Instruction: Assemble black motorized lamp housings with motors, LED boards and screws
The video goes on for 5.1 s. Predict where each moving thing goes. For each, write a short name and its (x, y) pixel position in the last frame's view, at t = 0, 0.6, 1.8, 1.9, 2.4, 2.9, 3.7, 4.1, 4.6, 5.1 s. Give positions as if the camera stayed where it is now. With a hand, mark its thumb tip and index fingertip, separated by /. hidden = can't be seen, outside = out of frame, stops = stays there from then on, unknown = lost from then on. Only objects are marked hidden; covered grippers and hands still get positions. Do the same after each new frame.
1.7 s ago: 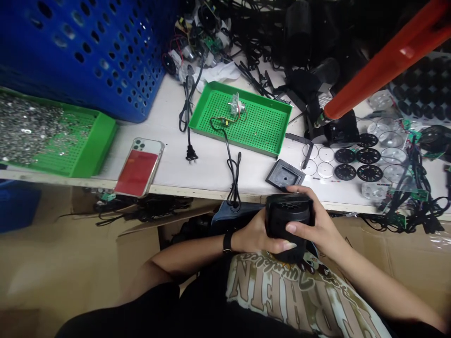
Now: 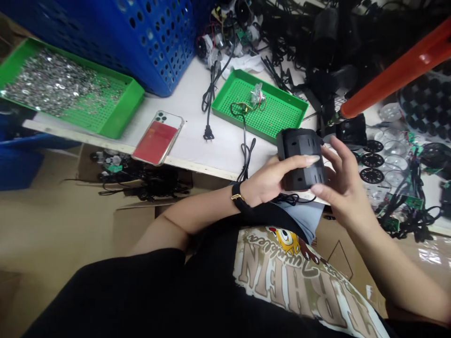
black cylindrical lamp housing: (302, 160) (287, 157) (266, 159) (266, 161) (263, 165) (270, 167) (276, 166) (281, 179) (287, 182) (291, 189)
orange electric screwdriver: (407, 68) (407, 68) (407, 68) outside (412, 121) (407, 148) hidden (401, 150) (403, 151) hidden
left hand: (317, 158)/(321, 157) (300, 147)/(301, 148) (268, 157)/(273, 159) (269, 160)/(271, 156) (269, 164)/(264, 151) (279, 164)/(272, 152) (288, 168)/(277, 159) (296, 181)/(283, 167) (301, 186)/(290, 172) (303, 196)/(293, 177)
right hand: (306, 188)/(324, 140) (284, 188)/(285, 166) (349, 131)/(398, 94) (365, 83)/(394, 58) (388, 151)/(375, 132) (356, 168)/(347, 152) (349, 209)/(349, 167) (436, 153)/(412, 126) (405, 164)/(388, 148) (421, 201)/(434, 137)

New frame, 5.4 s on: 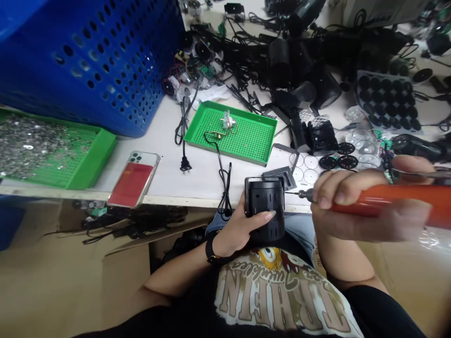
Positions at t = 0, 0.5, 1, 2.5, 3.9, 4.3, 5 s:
black cylindrical lamp housing: (265, 207) (269, 207) (267, 206) (266, 195) (256, 177) (284, 187) (155, 281)
orange electric screwdriver: (402, 204) (426, 192) (428, 183) (337, 33) stops
left hand: (274, 213)/(264, 196) (281, 210)/(267, 191) (278, 210)/(264, 191) (261, 188)/(279, 191) (278, 199)/(227, 152) (291, 210)/(276, 162) (149, 281)/(171, 253)
right hand: (431, 205)/(406, 174) (354, 191)/(351, 176) (349, 183)/(338, 173) (274, 154)/(268, 157) (276, 196)/(276, 207) (285, 206)/(275, 173) (297, 195)/(301, 174)

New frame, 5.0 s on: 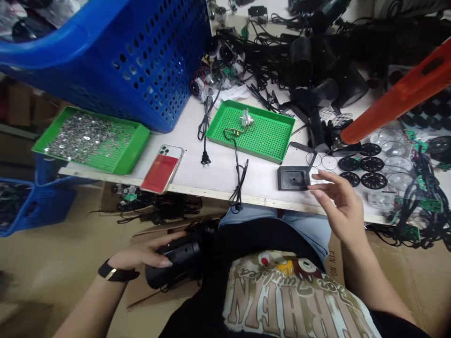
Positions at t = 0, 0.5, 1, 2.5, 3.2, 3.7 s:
orange electric screwdriver: (403, 94) (403, 94) (403, 94) (393, 84) (441, 135) (427, 145)
motor and LED board assembly with wires: (246, 119) (246, 119) (246, 119) (298, 179) stops
right hand: (312, 193)/(318, 173) (315, 187)/(318, 173) (311, 188)/(312, 175) (422, 95)/(352, 75) outside/(371, 123) outside/(376, 127)

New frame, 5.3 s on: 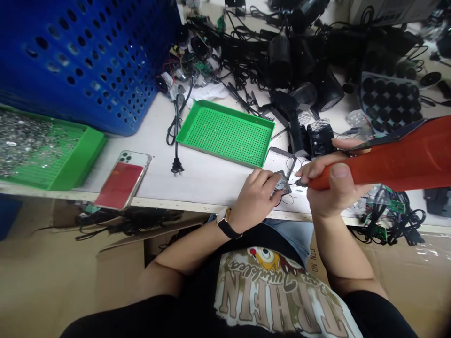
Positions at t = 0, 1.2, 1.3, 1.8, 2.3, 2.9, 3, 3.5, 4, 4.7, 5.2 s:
orange electric screwdriver: (388, 164) (359, 150) (358, 149) outside (350, 174) (336, 165) (343, 165) (347, 172) (339, 166) (383, 174) (382, 160)
motor and LED board assembly with wires: (281, 185) (278, 182) (278, 182) (277, 188) (268, 185) (266, 186) (268, 185) (271, 185) (268, 187) (272, 183) (276, 184)
black square plastic holder: (280, 186) (278, 185) (278, 184) (276, 191) (267, 187) (266, 186) (268, 185) (269, 185) (266, 186) (273, 185) (275, 184)
left hand: (283, 188)/(285, 176) (279, 186)/(281, 177) (278, 185)/(282, 176) (284, 201)/(283, 179) (265, 193)/(263, 195) (267, 191)/(267, 194) (267, 191)/(267, 193) (265, 191)/(265, 190) (262, 186)/(263, 190) (269, 191)/(269, 191) (269, 194)/(276, 192)

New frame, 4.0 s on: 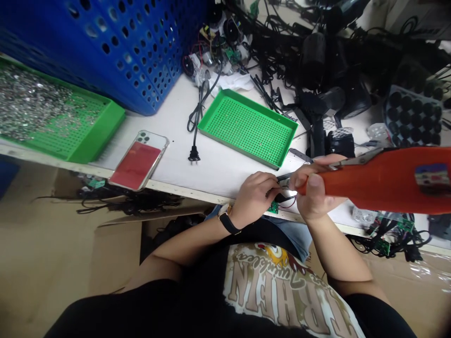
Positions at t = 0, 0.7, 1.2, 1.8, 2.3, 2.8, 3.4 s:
orange electric screwdriver: (384, 180) (445, 196) (430, 180) (430, 165) outside outside (445, 237)
black square plastic holder: (285, 186) (292, 186) stops
left hand: (280, 186)/(280, 189) (288, 192)/(287, 191) (286, 194)/(294, 193) (286, 193)/(292, 191) (286, 194)/(291, 192) (286, 195)/(289, 194) (294, 204)/(295, 203)
right hand: (310, 174)/(308, 165) (371, 181)/(381, 173) (347, 169)/(344, 164) (353, 163)/(352, 154) outside/(390, 135) unknown

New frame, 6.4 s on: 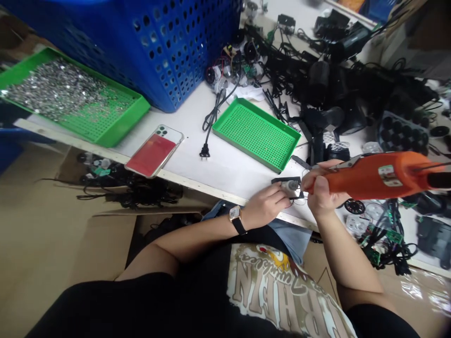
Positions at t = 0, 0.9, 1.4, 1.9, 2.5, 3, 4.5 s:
orange electric screwdriver: (370, 177) (415, 187) (403, 190) (413, 212) (433, 181) (410, 173) hidden
left hand: (288, 203)/(290, 205) (279, 193)/(282, 193) (285, 192)/(279, 193) (290, 198)/(282, 200) (288, 200)/(297, 198) (294, 197)/(300, 193) (294, 195)/(295, 196)
right hand: (318, 175)/(322, 167) (346, 179)/(344, 165) (349, 183)/(347, 166) (377, 206)/(371, 180) (362, 173)/(359, 164) (347, 171)/(339, 165) unknown

